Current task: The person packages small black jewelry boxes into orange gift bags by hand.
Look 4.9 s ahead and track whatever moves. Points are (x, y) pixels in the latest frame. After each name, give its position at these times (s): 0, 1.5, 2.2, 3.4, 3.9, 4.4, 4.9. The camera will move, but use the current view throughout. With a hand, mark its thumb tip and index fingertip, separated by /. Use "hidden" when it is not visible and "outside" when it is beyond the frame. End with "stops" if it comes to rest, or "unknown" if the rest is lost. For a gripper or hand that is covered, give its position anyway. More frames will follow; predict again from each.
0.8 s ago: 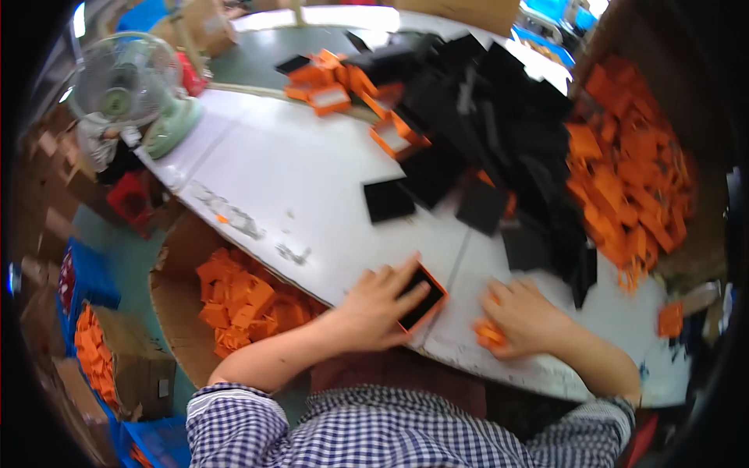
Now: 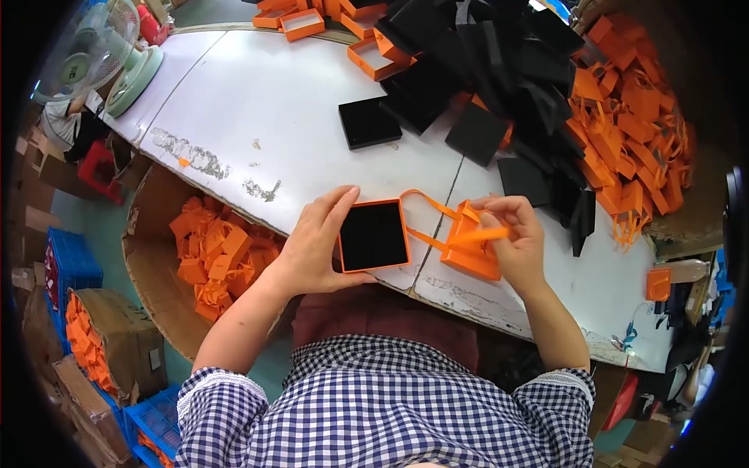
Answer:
black foam square: (370, 122) (364, 111) (373, 104) (372, 102) (377, 126) (461, 194) (442, 227)
orange box tray: hidden hidden hidden (305, 12) (296, 26) (376, 221) (426, 236)
orange box tray: (302, 23) (302, 23) (302, 23) (316, 81) (297, 115) stops
orange box tray: hidden hidden hidden (323, 27) (332, 61) stops
orange box tray: hidden hidden (262, 29) (284, 56) (279, 66) (273, 81) (273, 81)
orange box tray: hidden hidden (256, 11) (251, 56) stops
black foam square: outside outside (246, 2) (224, 67) (213, 64) stops
left hand: (367, 273)/(357, 190) (260, 20)/(222, 7) outside (320, 6)/(312, 9) (298, 45)/(295, 2) (362, 260)/(359, 169) (406, 272)/(431, 222)
right hand: (479, 226)/(483, 225) (344, 175)/(350, 124) (349, 159)/(352, 132) (349, 162)/(349, 128) (357, 182)/(360, 146) (439, 232)/(448, 194) (437, 285)/(456, 241)

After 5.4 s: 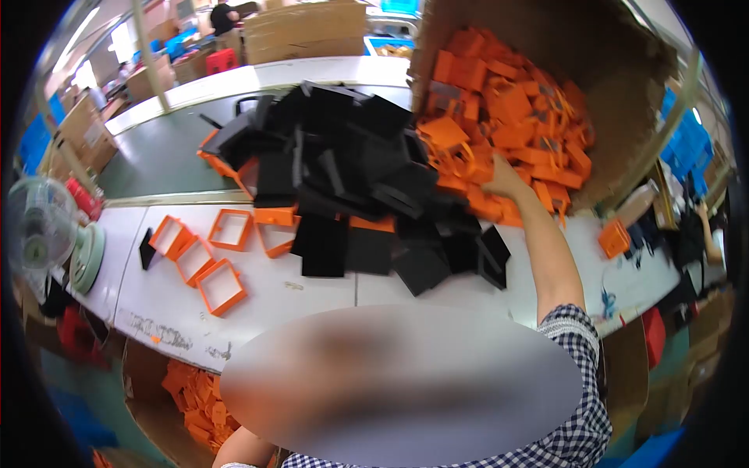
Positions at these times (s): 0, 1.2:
orange gift bag with handles: (480, 165) (394, 343)
left hand: (346, 373)/(364, 358) (308, 384)/(287, 345)
right hand: (482, 186)/(491, 154) (390, 358)/(410, 320)

